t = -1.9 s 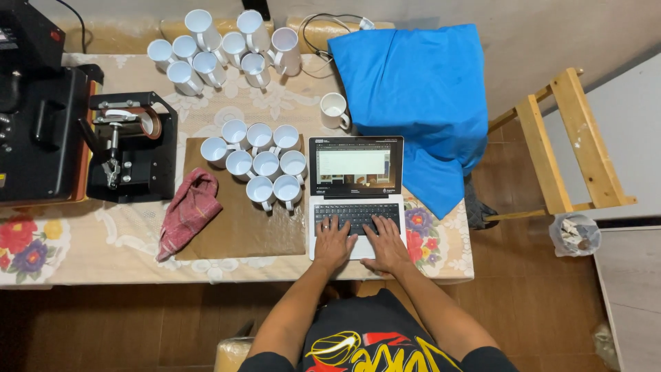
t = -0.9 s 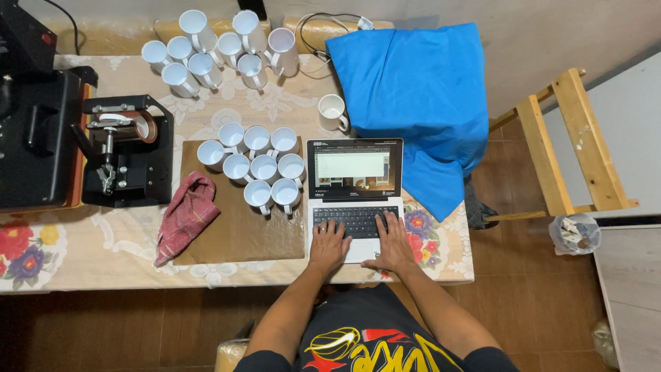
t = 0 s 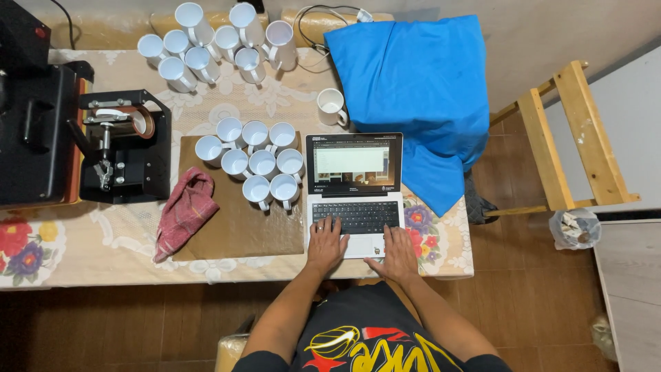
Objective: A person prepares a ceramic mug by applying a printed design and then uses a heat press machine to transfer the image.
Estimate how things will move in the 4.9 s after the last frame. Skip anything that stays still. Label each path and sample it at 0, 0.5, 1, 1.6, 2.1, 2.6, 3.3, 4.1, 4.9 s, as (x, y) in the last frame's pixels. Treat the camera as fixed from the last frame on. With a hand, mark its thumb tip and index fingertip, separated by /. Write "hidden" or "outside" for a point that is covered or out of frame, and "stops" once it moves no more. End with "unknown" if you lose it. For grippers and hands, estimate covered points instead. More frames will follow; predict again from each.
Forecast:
left hand: (350, 234)/(339, 218) (349, 235)/(338, 220) (343, 227)/(338, 215) (346, 231)/(339, 220) (346, 232)/(339, 222) (348, 234)/(342, 221) (350, 230)/(343, 216) (375, 227)/(369, 226) (353, 304)/(363, 292)
right hand: (363, 260)/(385, 225) (364, 259)/(390, 218) (364, 260)/(388, 219) (356, 263)/(361, 224) (356, 262)/(361, 225) (357, 262)/(361, 225) (357, 262)/(364, 224) (366, 262)/(384, 219) (366, 261)/(387, 221)

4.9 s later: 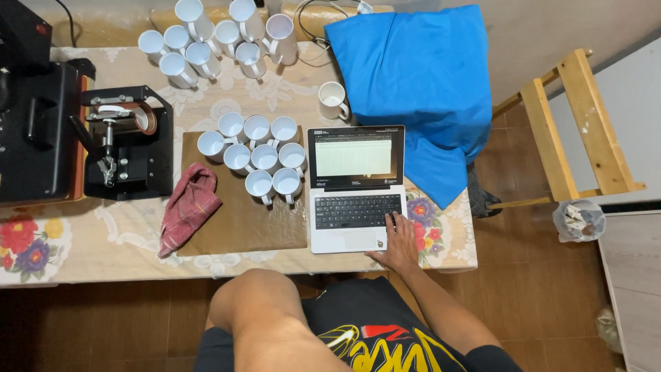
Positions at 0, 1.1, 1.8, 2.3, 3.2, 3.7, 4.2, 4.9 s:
left hand: (346, 290)/(356, 278) (327, 226)/(318, 217) (330, 247)/(325, 231) (331, 248)/(327, 230) (336, 248)/(326, 229) stops
right hand: (366, 255)/(387, 215) (362, 252)/(354, 238) (354, 265)/(351, 244) (355, 273)/(351, 243) (362, 253)/(354, 243) (366, 250)/(358, 239) (367, 251)/(358, 240) (361, 251)/(352, 243)

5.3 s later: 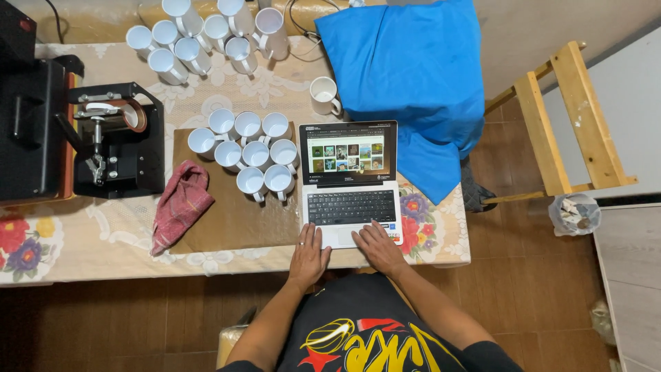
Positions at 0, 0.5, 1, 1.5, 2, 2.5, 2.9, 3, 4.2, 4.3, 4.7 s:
left hand: (332, 247)/(320, 227) (333, 246)/(321, 226) (342, 234)/(331, 216) (346, 231)/(334, 215) (346, 231)/(334, 214) (334, 233)/(319, 215) (330, 234)/(316, 218) (329, 233)/(314, 218) (309, 248)/(312, 221) stops

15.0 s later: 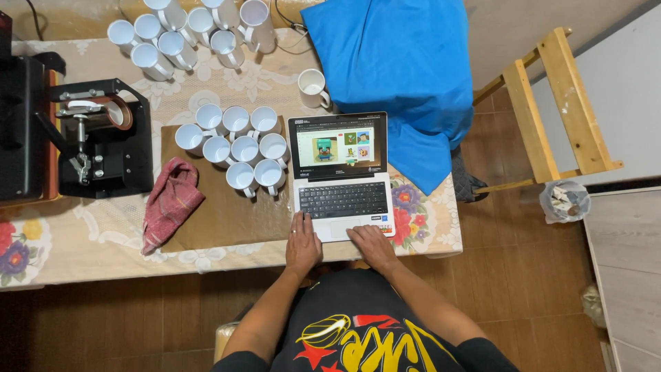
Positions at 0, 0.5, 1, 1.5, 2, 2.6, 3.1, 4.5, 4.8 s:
left hand: (315, 234)/(308, 213) (315, 234)/(309, 213) (316, 234)/(309, 214) (315, 234)/(309, 214) (315, 234)/(309, 214) (316, 233)/(309, 213) (316, 233)/(309, 213) (337, 225)/(326, 207) (336, 225)/(326, 207)
right hand: (357, 238)/(346, 231) (355, 239)/(348, 232) (354, 238)/(348, 230) (359, 239)/(353, 230) (356, 241)/(347, 234) (354, 242)/(339, 231) (353, 242)/(344, 232) (360, 239)/(347, 212) (360, 240)/(348, 209)

